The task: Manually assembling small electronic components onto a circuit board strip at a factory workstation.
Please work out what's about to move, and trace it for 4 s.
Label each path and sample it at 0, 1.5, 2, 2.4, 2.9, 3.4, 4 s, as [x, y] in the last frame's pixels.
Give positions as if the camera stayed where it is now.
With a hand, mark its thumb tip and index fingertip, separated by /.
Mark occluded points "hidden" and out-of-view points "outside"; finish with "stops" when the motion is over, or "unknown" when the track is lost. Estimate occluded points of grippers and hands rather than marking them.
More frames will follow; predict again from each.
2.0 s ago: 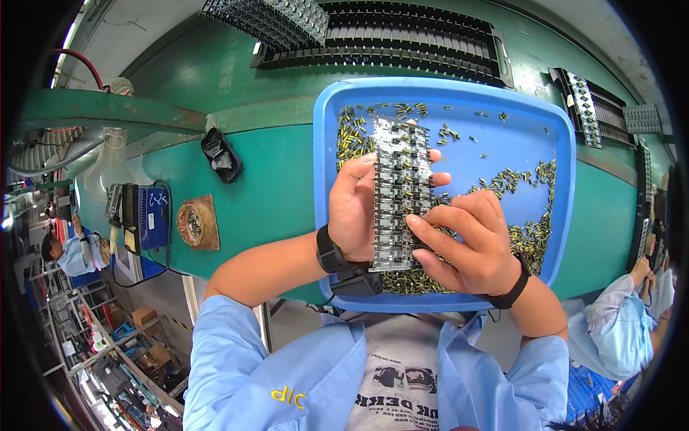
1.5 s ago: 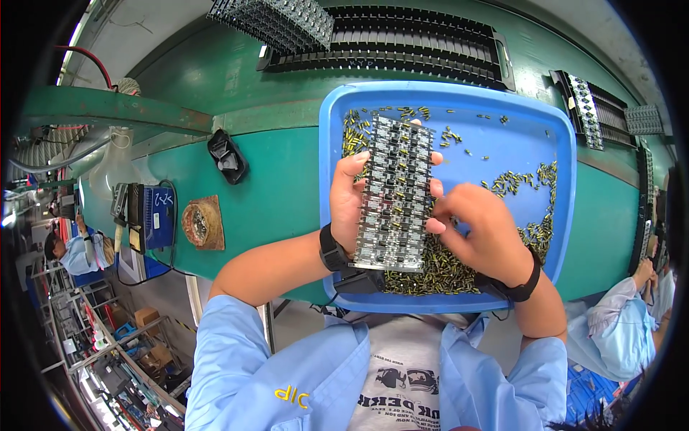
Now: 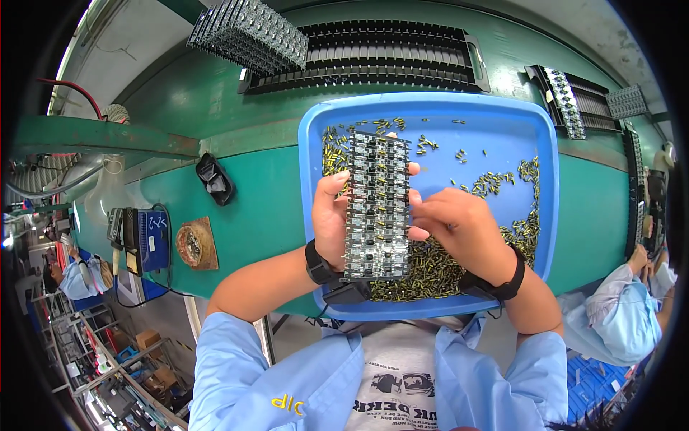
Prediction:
black circuit board strip: [378, 206] [390, 210] [392, 209] [392, 207] [381, 204] stops
left hand: [338, 166]/[407, 156] [362, 172]/[419, 168] [366, 173]/[414, 164] [359, 171]/[414, 164] [343, 163]/[403, 155] [340, 160]/[403, 156] [345, 164]/[406, 160]
right hand: [419, 225]/[420, 219] [418, 255]/[403, 250] [421, 264]/[403, 251] [412, 271]/[397, 256] [400, 283]/[400, 251] [417, 247]/[423, 249] [433, 217]/[431, 203]

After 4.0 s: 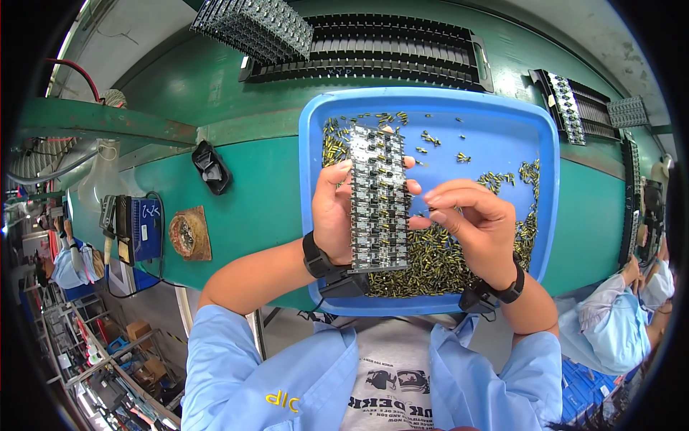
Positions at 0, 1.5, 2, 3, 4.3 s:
black circuit board strip: [378, 200] [380, 194] [379, 193] [412, 225] [407, 196]
left hand: [346, 157]/[407, 156] [349, 151]/[412, 160] [346, 153]/[408, 158] [396, 157]/[452, 187] [386, 181]/[418, 139]
right hand: [433, 214]/[432, 200] [390, 261]/[384, 254] [394, 260]/[381, 253] [434, 244]/[431, 189] [471, 196]/[479, 158]

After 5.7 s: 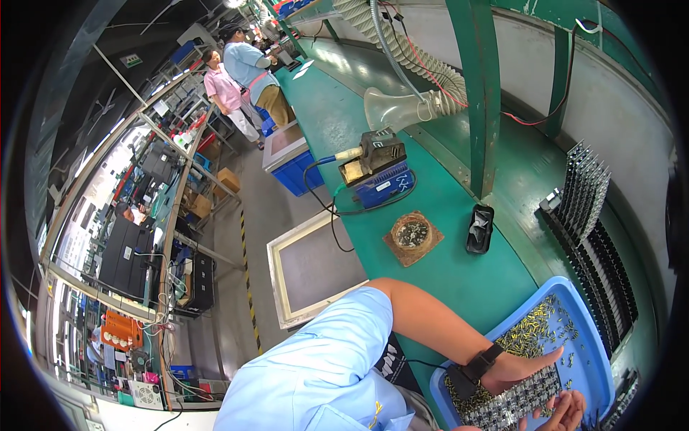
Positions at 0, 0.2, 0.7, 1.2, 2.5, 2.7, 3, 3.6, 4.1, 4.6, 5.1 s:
black circuit board strip: [515, 401] [513, 400] [512, 398] [503, 399] [506, 399] [503, 402] stops
small black and yellow capacitor: hidden hidden [566, 387] [549, 396] [555, 394] [547, 393] [541, 395] hidden hidden hidden hidden
left hand: [561, 346]/[564, 398] [559, 345]/[556, 395] [558, 341]/[553, 389] [548, 347]/[535, 409] [551, 350]/[538, 408] [550, 357]/[532, 411] [547, 362]/[527, 415] [548, 362]/[526, 414] [549, 355]/[525, 418] [547, 360]/[521, 419] [545, 363]/[522, 416]
right hand: [564, 397]/[568, 395] [568, 400]/[571, 399] [560, 403]/[568, 392] [549, 397]/[552, 394] [552, 399]/[561, 395] [543, 396]/[552, 392] [537, 398]/[548, 393] [534, 399]/[544, 395] [532, 402]/[546, 398] [528, 401]/[541, 398] [531, 402]/[540, 399]

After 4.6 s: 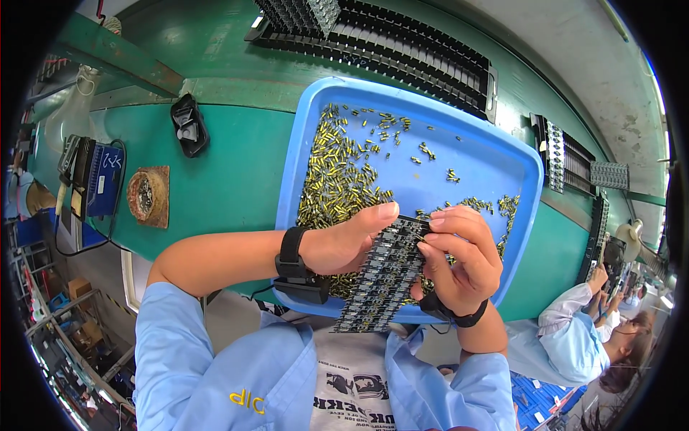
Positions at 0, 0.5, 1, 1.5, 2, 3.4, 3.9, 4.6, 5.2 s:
left hand: [391, 192]/[434, 261] [391, 197]/[433, 256] [394, 199]/[432, 254] [397, 198]/[429, 255] [397, 198]/[424, 261] [395, 197]/[426, 264] [383, 182]/[437, 258] [358, 164]/[437, 244] [372, 175]/[436, 244]
right hand: [418, 246]/[430, 238] [423, 244]/[430, 238] [425, 243]/[429, 239] [427, 243]/[432, 241] [429, 244]/[433, 242] [413, 240]/[417, 225] [432, 221]/[431, 213] [429, 220]/[419, 212] [442, 225]/[447, 211]

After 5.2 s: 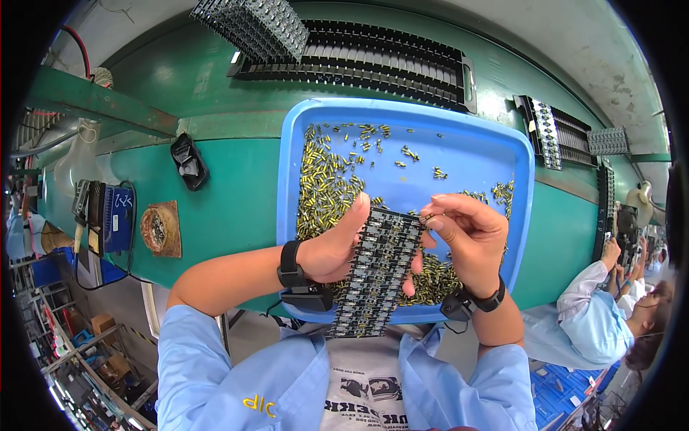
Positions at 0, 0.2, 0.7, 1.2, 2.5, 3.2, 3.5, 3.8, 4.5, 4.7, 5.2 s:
black circuit board strip: [378, 274] [380, 273] [381, 276] [379, 280] [378, 281] [378, 281] [373, 274] [369, 269] [372, 261] stops
small black and yellow capacitor: hidden hidden hidden hidden hidden hidden hidden hidden [438, 197] [446, 194] [430, 217]
left hand: [354, 186]/[429, 242] [358, 188]/[430, 243] [362, 191]/[428, 247] [360, 197]/[424, 258] [369, 206]/[424, 255] [367, 199]/[421, 256] [348, 180]/[427, 242] [327, 172]/[425, 231] [329, 168]/[420, 218] [331, 169]/[422, 219] [337, 173]/[422, 223]
right hand: [431, 223]/[432, 208] [430, 224]/[430, 208] [422, 231]/[428, 221] [410, 236]/[416, 228] [409, 241]/[416, 215] [408, 239]/[411, 217] [426, 214]/[419, 213] [402, 247]/[389, 237] [443, 201]/[440, 196] [450, 201]/[446, 193] [429, 223]/[432, 213]

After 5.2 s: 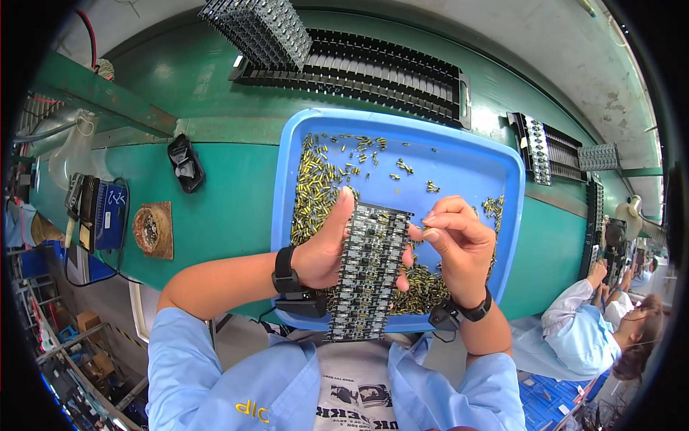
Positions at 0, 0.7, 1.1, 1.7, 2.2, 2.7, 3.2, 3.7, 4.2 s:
small black and yellow capacitor: [424, 227] [396, 244] hidden hidden hidden hidden hidden hidden hidden
left hand: [335, 182]/[416, 233] [361, 205]/[418, 254] [364, 205]/[415, 256] [365, 205]/[420, 249] [355, 195]/[420, 242] [324, 177]/[422, 237] [333, 174]/[419, 228] [333, 175]/[415, 224] [332, 174]/[414, 224]
right hand: [423, 234]/[426, 224] [400, 251]/[402, 240] [403, 253]/[402, 243] [406, 261]/[398, 248] [403, 266]/[397, 247] [392, 270]/[379, 253] [431, 226]/[428, 219] [436, 228]/[429, 221] [441, 223]/[437, 211]

